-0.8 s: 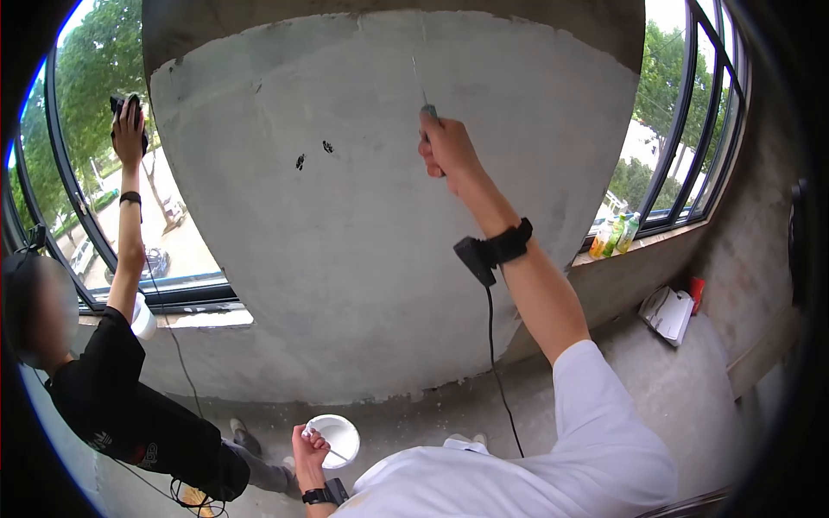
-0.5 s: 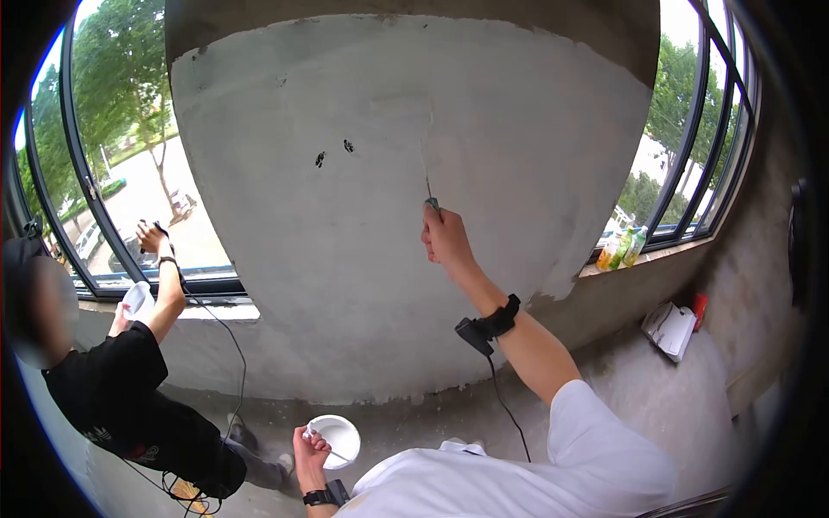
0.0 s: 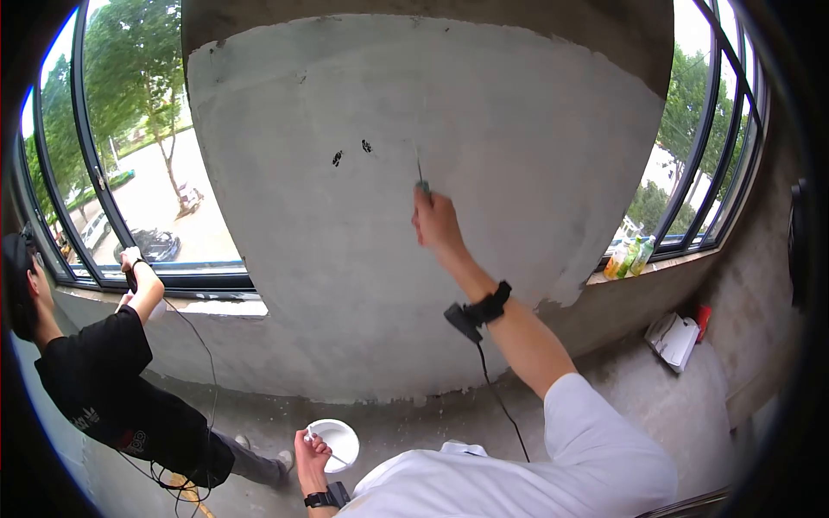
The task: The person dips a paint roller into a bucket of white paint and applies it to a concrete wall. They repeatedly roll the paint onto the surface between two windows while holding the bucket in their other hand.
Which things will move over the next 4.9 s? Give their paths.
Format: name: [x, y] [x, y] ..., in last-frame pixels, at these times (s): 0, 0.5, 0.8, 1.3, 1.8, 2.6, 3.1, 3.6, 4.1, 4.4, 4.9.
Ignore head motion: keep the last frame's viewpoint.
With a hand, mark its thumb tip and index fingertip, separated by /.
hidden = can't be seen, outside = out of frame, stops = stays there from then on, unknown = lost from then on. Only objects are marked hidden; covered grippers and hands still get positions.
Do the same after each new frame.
paint roller with blue-grey handle: [416, 140] [386, 102] [366, 96] [329, 127] [301, 133] [227, 89] [200, 100] [200, 116] [187, 125] [207, 133] [290, 281]
small white paint bucket: [332, 445] [329, 446] [309, 436] [273, 421] [268, 422] [269, 425] [261, 425] [250, 431] [242, 431] [245, 434] [249, 439]
left hand: [305, 431]/[311, 439] [296, 430]/[303, 438] [280, 419]/[285, 427] [254, 401]/[257, 409] [248, 399]/[250, 407] [249, 405]/[251, 413] [243, 407]/[246, 414] [233, 410]/[236, 418] [225, 412]/[228, 420] unknown
right hand: [417, 189]/[421, 214] [387, 158]/[392, 184] [365, 151]/[369, 176] [328, 177]/[330, 202] [303, 188]/[308, 213] [235, 137]/[239, 160] [209, 148]/[213, 170] [207, 163]/[214, 184] [196, 172]/[197, 193] [216, 186]/[221, 207] [296, 325]/[304, 342]

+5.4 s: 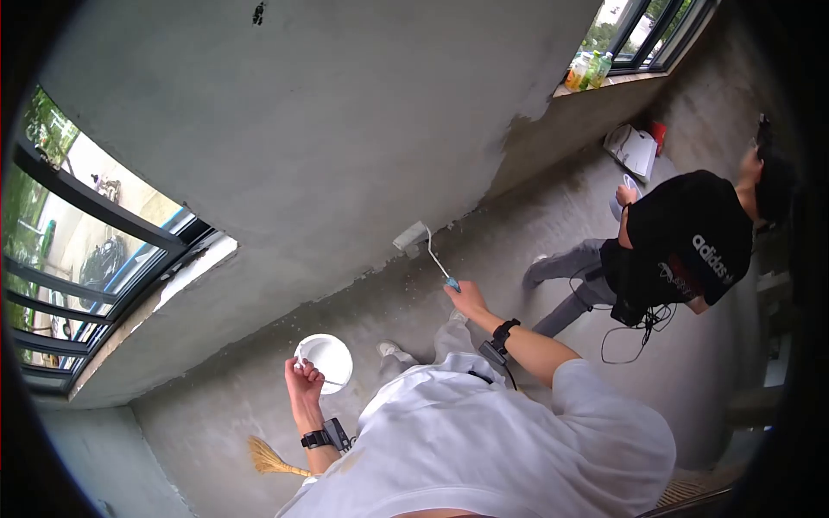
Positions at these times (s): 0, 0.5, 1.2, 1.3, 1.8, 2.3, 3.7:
paint roller with blue-grey handle: [430, 253] [359, 154] [260, 44] [280, 62] [324, 148] [225, 42] [130, 72]
small white paint bucket: [324, 363] [328, 348] [291, 400] [290, 399] [295, 386] [297, 390] [302, 397]
left hand: [295, 357]/[302, 366] [292, 348]/[301, 355] [261, 395]/[270, 401] [261, 396]/[269, 401] [263, 386]/[273, 392] [269, 390]/[277, 395] [275, 397]/[283, 403]
right hand: [447, 286]/[455, 293] [400, 206]/[406, 227] [298, 100]/[305, 130] [314, 122]/[321, 149] [352, 197]/[359, 219] [264, 101]/[279, 132] [164, 118]/[185, 154]

